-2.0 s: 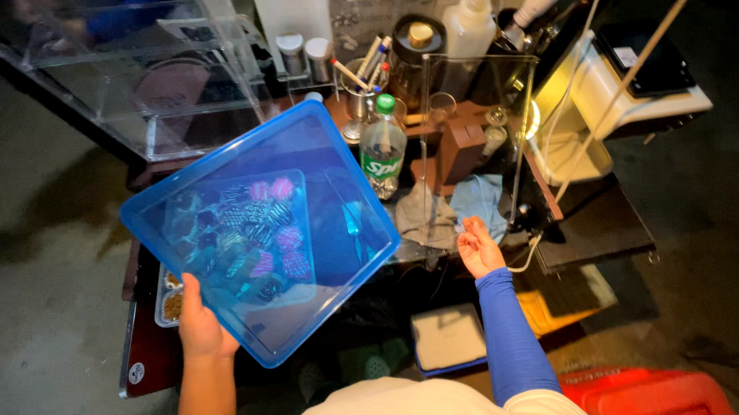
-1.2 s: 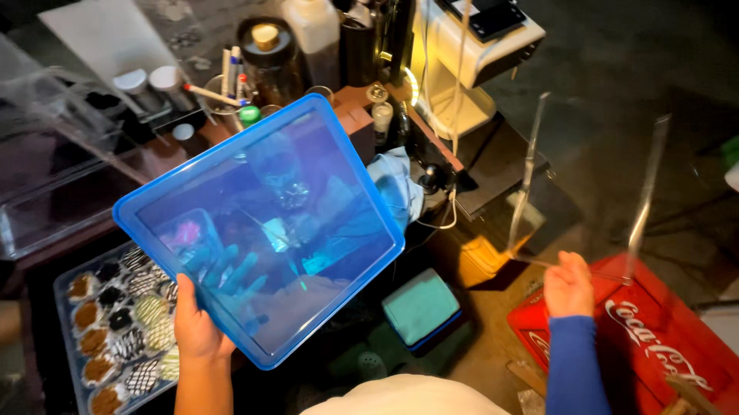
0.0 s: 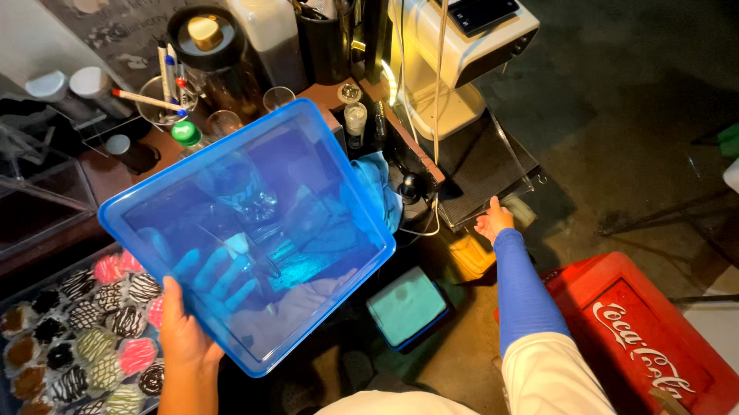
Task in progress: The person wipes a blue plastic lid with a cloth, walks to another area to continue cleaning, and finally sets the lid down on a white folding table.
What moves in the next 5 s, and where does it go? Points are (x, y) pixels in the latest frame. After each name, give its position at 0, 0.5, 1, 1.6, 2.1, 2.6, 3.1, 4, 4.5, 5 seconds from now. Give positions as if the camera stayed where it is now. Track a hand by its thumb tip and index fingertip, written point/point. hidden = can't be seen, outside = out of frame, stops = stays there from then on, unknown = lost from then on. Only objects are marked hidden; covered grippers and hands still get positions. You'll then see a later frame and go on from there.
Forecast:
translucent blue plastic lid: (252, 234) (261, 221) (187, 254) (361, 246) (387, 293) (347, 317) (285, 276) (258, 234) (413, 231) (338, 294)
light blue cloth: (376, 194) (385, 198) (383, 192) (311, 289) (313, 279) (407, 196) (354, 250) (429, 220) (557, 368) (460, 333)
left hand: (163, 280)/(196, 254) (170, 277)/(201, 249) (79, 332)/(121, 287) (286, 298)/(301, 268) (335, 347)/(332, 310) (301, 369)/(309, 341) (234, 349)/(242, 309) (168, 336)/(187, 290) (274, 212)/(292, 181) (190, 272)/(281, 206)
right hand: (493, 192)/(485, 207) (397, 219)/(395, 212) (403, 189)/(410, 177) (290, 330)/(302, 284) (308, 315)/(299, 284) (413, 203)/(409, 181) (355, 260)/(362, 228) (429, 233)/(426, 219) (545, 362)/(571, 330) (469, 352)/(446, 339)

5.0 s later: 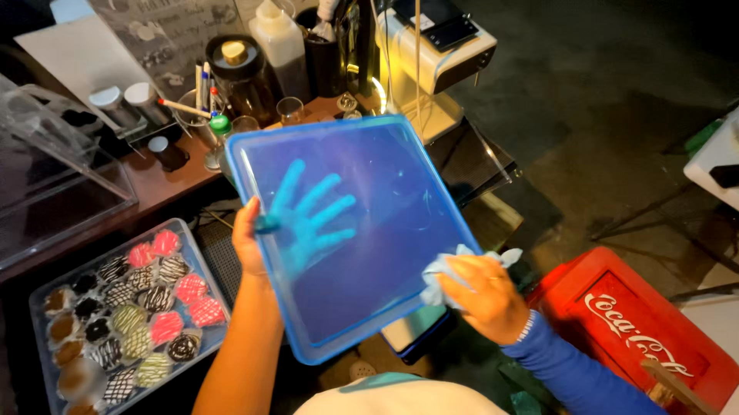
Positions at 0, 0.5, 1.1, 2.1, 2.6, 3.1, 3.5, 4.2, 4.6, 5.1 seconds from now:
translucent blue plastic lid: (349, 231) (370, 221) (370, 272) (346, 195) (306, 188) (361, 213) (374, 283) (214, 399) outside outside
light blue cloth: (453, 274) (326, 305) (399, 191) (323, 285) (411, 263) (361, 287) (449, 186) (354, 185) stops
left hand: (236, 202)/(302, 163) (286, 258)/(313, 204) (345, 314)/(333, 247) (278, 239)/(278, 197) (224, 240)/(215, 191) (292, 240)/(322, 215) (316, 281)/(340, 252) outside/(140, 407) outside outside
right hand: (463, 293)/(441, 278) (335, 329)/(313, 298) (403, 209)/(391, 177) (326, 315)/(305, 289) (421, 277)/(408, 259) (336, 311)/(327, 262) (441, 197)/(444, 177) (266, 234)/(259, 211) (73, 401)/(51, 395) outside

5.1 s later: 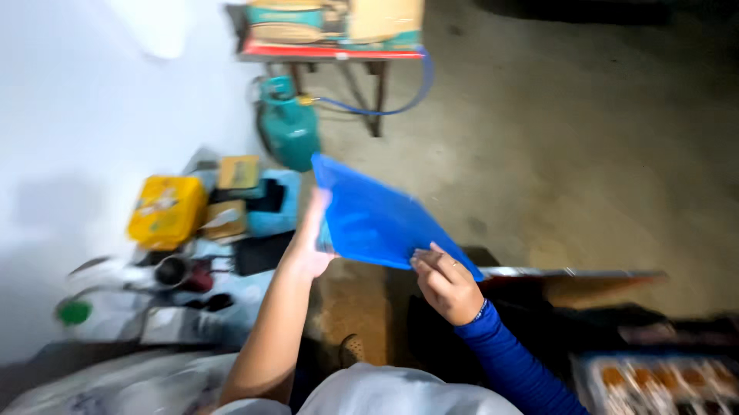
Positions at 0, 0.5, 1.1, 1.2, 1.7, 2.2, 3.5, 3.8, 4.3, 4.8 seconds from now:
translucent blue plastic lid: (381, 225) (203, 59) (269, 47) (279, 42) (496, 90) outside outside outside outside outside
white paper tissue: hidden hidden hidden hidden (553, 283) outside outside outside outside outside
left hand: (328, 200)/(352, 197) (199, 135)/(174, 104) (245, 137)/(231, 113) (257, 137)/(244, 104) (404, 151)/(413, 138) outside outside outside outside outside
right hand: (422, 265)/(418, 260) (303, 234)/(294, 220) (299, 193)/(298, 179) (339, 194)/(344, 180) (594, 299)/(568, 285) outside outside outside outside outside

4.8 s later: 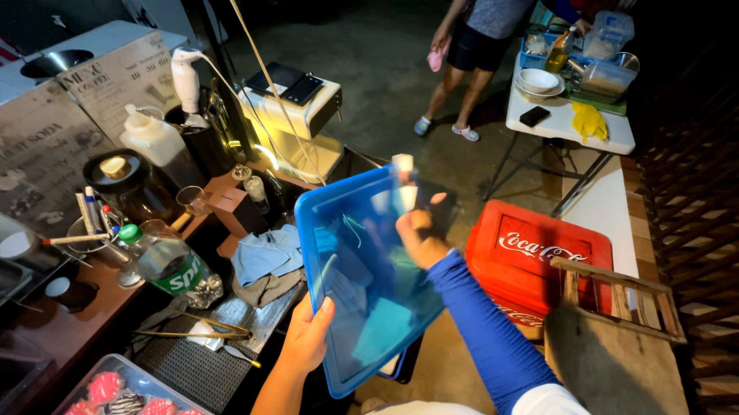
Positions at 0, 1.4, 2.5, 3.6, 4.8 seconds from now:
translucent blue plastic lid: (372, 274) (263, 248) (265, 251) (282, 272) (319, 291)
white paper tissue: (404, 184) (374, 212) (356, 220) (284, 242) (260, 244)
left hand: (330, 302)/(339, 277) (210, 319)/(230, 277) (226, 323)/(254, 292) (223, 332)/(232, 297) (269, 331)/(279, 310)
right hand: (403, 219)/(408, 218) (366, 289)/(372, 226) (354, 240)/(358, 211) (289, 245)/(292, 241) (265, 249)/(271, 244)

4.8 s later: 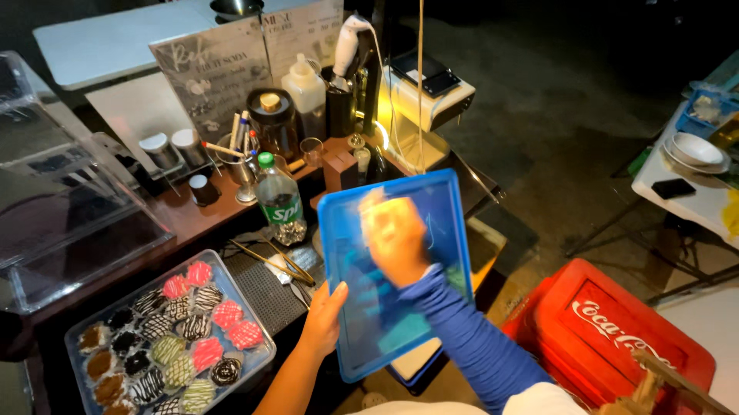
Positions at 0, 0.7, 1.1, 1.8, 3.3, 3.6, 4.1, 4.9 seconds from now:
translucent blue plastic lid: (396, 273) (400, 288) (389, 287) (385, 282) (367, 285) (381, 296) (376, 298) (361, 292)
white paper tissue: (372, 210) (443, 205) (439, 203) (322, 240) (420, 193) (356, 220) (369, 217) (314, 238)
left hand: (342, 289)/(355, 274) (358, 308)/(367, 288) (348, 316)/(356, 294) (327, 303)/(332, 287) (282, 292)/(313, 286) (317, 299)/(335, 298) (325, 299)/(338, 300) (296, 285)/(316, 297)
right hand: (374, 216)/(381, 214) (446, 200)/(448, 196) (441, 200)/(440, 198) (316, 250)/(313, 241) (420, 190)/(424, 188) (359, 221)/(357, 214) (370, 225)/(368, 220) (321, 245)/(312, 238)

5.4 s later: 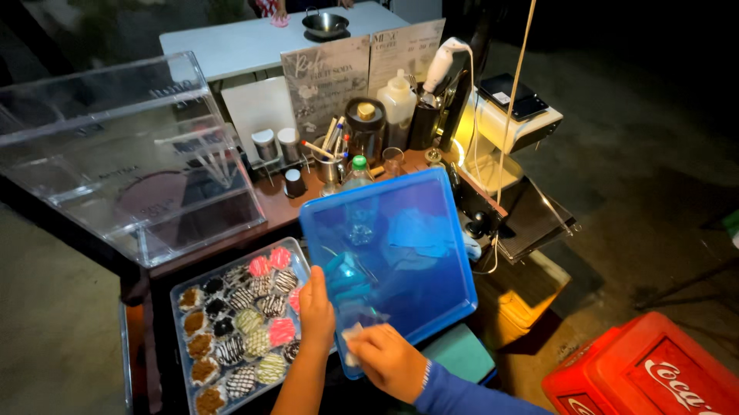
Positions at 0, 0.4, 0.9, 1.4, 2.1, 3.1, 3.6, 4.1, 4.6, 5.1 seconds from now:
translucent blue plastic lid: (388, 265) (352, 261) (383, 306) (382, 269) (295, 294) (264, 327) (268, 314) (271, 314) stops
white paper tissue: (352, 341) (438, 252) (417, 225) (415, 294) (466, 211) stops
left hand: (313, 269)/(338, 274) (273, 274)/(308, 268) (310, 307)/(338, 311) (316, 277)/(328, 297) (264, 379)/(236, 364) (175, 371)/(167, 361) (189, 351)/(187, 349) (197, 341)/(193, 345) (194, 349)/(191, 353) (200, 347)/(198, 354)
right hand: (364, 354)/(355, 347) (434, 261)/(434, 256) (414, 228)/(411, 232) (426, 297)/(420, 289) (417, 237)/(400, 233) (335, 290)/(334, 282) (328, 275)/(331, 269) stops

